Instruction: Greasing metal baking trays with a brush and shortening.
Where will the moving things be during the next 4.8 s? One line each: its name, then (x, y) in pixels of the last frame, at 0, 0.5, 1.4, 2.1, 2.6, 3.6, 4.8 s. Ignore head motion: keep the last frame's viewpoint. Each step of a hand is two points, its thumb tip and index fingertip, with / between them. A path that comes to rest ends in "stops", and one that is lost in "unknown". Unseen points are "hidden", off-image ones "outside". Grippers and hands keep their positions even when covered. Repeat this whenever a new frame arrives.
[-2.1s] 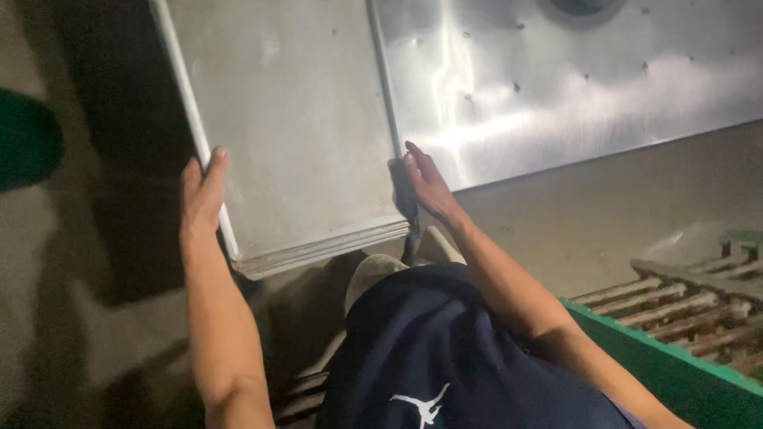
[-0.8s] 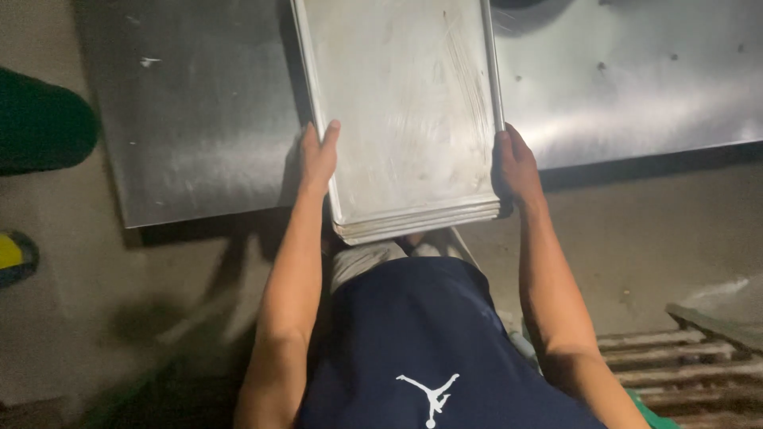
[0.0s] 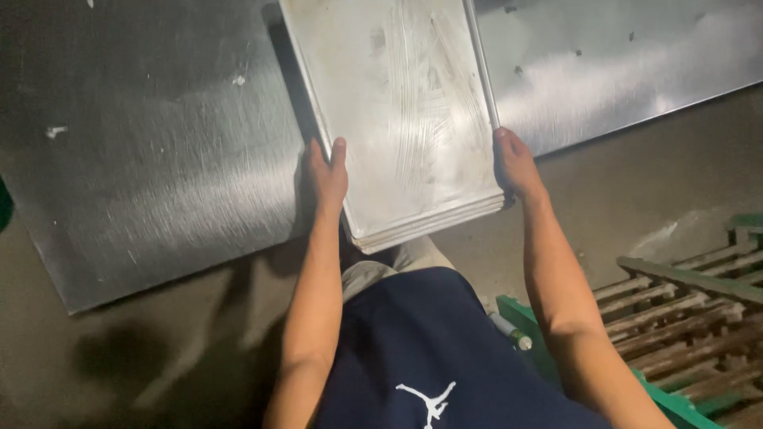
stack of metal baking trays: (393, 110) (410, 87) (393, 84) (418, 113) stops
metal baking tray: (393, 105) (409, 79) (391, 81) (418, 109) stops
yellow-handled brush: hidden outside outside (533, 48) (560, 45) (559, 106) (430, 178)
round tub of shortening: hidden outside outside (591, 47) stops
left hand: (341, 142)/(314, 140) (317, 158)/(285, 143) (306, 151)/(276, 142) (301, 282)/(291, 276) (313, 325)/(309, 320) (287, 286)/(287, 274) (362, 181)/(339, 141)
right hand: (501, 135)/(494, 135) (530, 28)/(537, 18) (563, 52)/(576, 49) (540, 54)/(553, 22) (553, 48)/(565, 46) (589, 83)/(569, 89) (433, 171)/(430, 166)

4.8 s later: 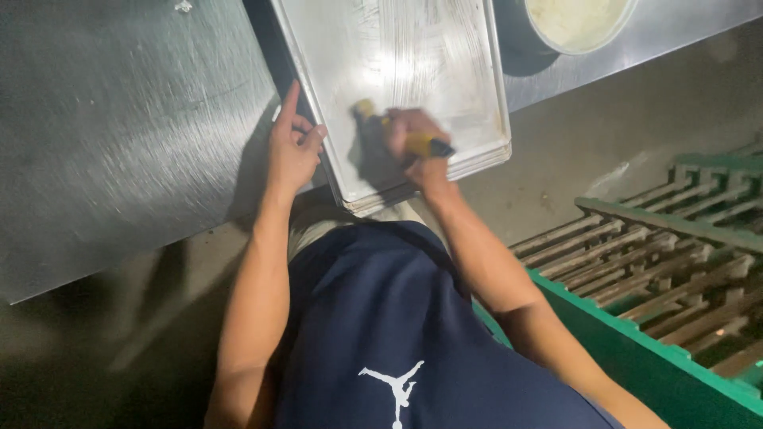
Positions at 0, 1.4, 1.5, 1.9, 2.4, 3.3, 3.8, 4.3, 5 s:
metal baking tray: (393, 66) (393, 66) (393, 66) (379, 29) (97, 115) (103, 138) stops
yellow-handled brush: (403, 131) hidden hidden (436, 27) (533, 140) (587, 160) (669, 43) (581, 102) (457, 186)
left hand: (324, 133)/(295, 83) (326, 122)/(306, 91) (324, 123)/(305, 97) (296, 126)/(282, 120) (54, 219)/(30, 199) (282, 190)/(275, 174) (406, 152)/(409, 119) (308, 178)/(292, 151) (344, 152)/(317, 108)

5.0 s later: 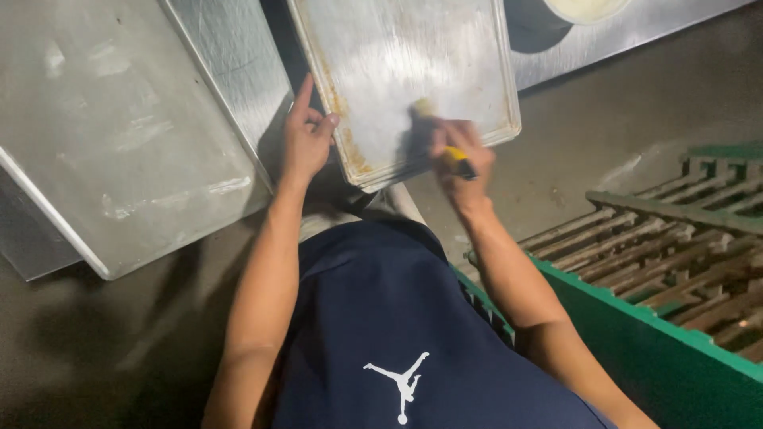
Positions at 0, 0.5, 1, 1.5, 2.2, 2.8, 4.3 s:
metal baking tray: (401, 54) (401, 54) (401, 54) (401, 54) (401, 54) (401, 54) (94, 110)
yellow-handled brush: (446, 143) (452, 43) outside (382, 8) outside outside (461, 144)
left hand: (335, 120)/(307, 76) (329, 125)/(302, 79) (336, 120)/(309, 76) (337, 119)/(311, 76) (339, 122)/(313, 80) (338, 119)/(319, 94) (57, 208)/(39, 190)
right hand: (440, 134)/(437, 121) (440, 42)/(438, 42) outside outside outside outside (471, 126)/(449, 123)

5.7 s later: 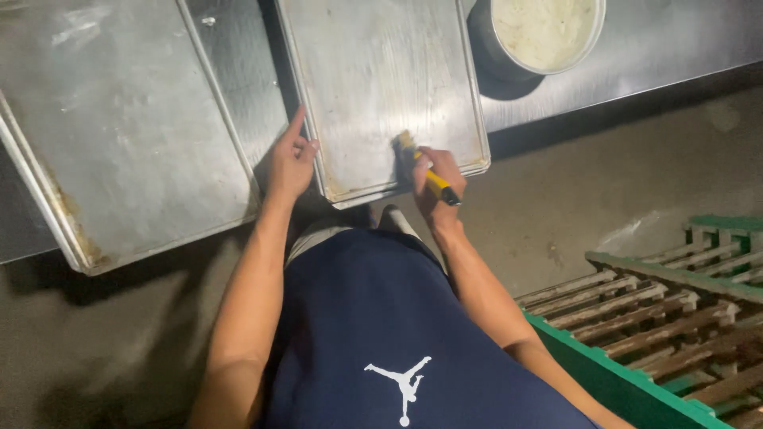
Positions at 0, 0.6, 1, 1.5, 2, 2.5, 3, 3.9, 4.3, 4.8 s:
metal baking tray: (384, 74) (384, 74) (384, 74) (384, 74) (384, 74) (384, 74) (384, 74) (329, 98) (340, 95) (267, 77)
yellow-handled brush: (429, 170) (434, 138) (424, 115) (368, 98) (410, 23) outside outside (449, 142) (463, 140) (408, 129)
left hand: (315, 143)/(300, 106) (325, 146)/(299, 89) (319, 161)/(296, 109) (312, 172)/(289, 119) (312, 167)/(287, 115) (327, 160)/(301, 107) (322, 162)/(300, 106) (274, 190)/(263, 186) (282, 155)/(270, 161) (202, 163)/(200, 171)
right hand: (428, 156)/(425, 148) (424, 129)/(427, 119) (419, 114)/(419, 111) (361, 94)/(359, 85) (404, 11)/(408, 3) outside outside (454, 130)/(440, 126) (469, 123)/(453, 120) (412, 111)/(392, 112)

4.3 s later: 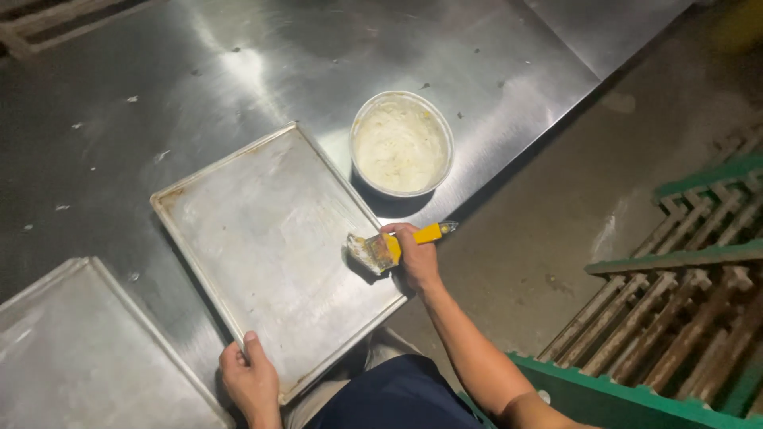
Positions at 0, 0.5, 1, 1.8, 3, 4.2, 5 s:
metal baking tray: (281, 256) (206, 283) (91, 383) (92, 368) (96, 352) stops
yellow-handled brush: (399, 244) (345, 266) (215, 352) (206, 358) (425, 225) (320, 286) (272, 265)
left hand: (252, 334)/(245, 341) (181, 384)/(183, 388) outside outside (288, 277)/(265, 261) (280, 278)/(253, 255) (276, 285)/(247, 259)
right hand: (397, 229)/(383, 231) (340, 251)/(326, 257) (211, 335)/(202, 345) (204, 342)/(198, 352) (426, 214)/(411, 217) (316, 286)/(306, 273) (272, 263)/(263, 252)

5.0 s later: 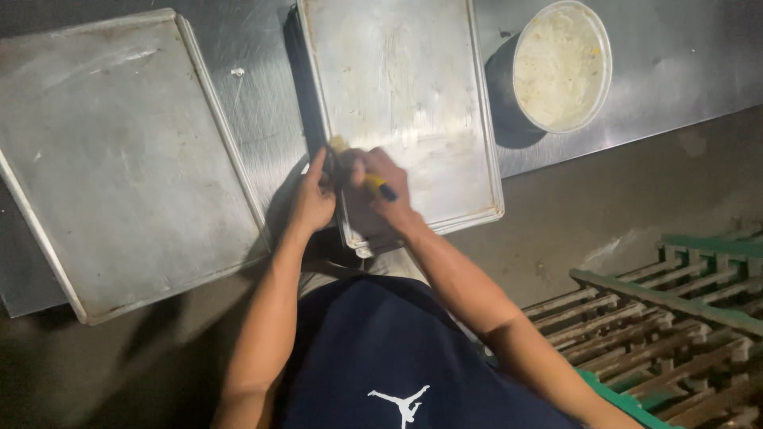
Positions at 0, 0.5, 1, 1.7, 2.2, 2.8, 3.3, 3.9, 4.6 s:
metal baking tray: (402, 113) (402, 113) (402, 113) (402, 113) (402, 113) (392, 118) (195, 158) (155, 194) (155, 194)
yellow-handled brush: (364, 172) (451, 82) (440, 51) (394, 34) outside (518, 139) (549, 231) (545, 262) (569, 251)
left hand: (335, 185)/(323, 146) (347, 181)/(328, 144) (350, 179)/(331, 140) (347, 178)/(330, 139) (345, 182)/(328, 143) (316, 182)/(308, 174) (111, 247)/(94, 230) (35, 263)/(21, 245) (352, 199)/(339, 181)
right hand: (365, 170)/(362, 153) (446, 77)/(447, 62) (431, 52)/(431, 44) (390, 22)/(385, 11) outside (519, 126)/(507, 119) (552, 217)/(542, 207) (546, 247)/(538, 239) (578, 238)/(569, 230)

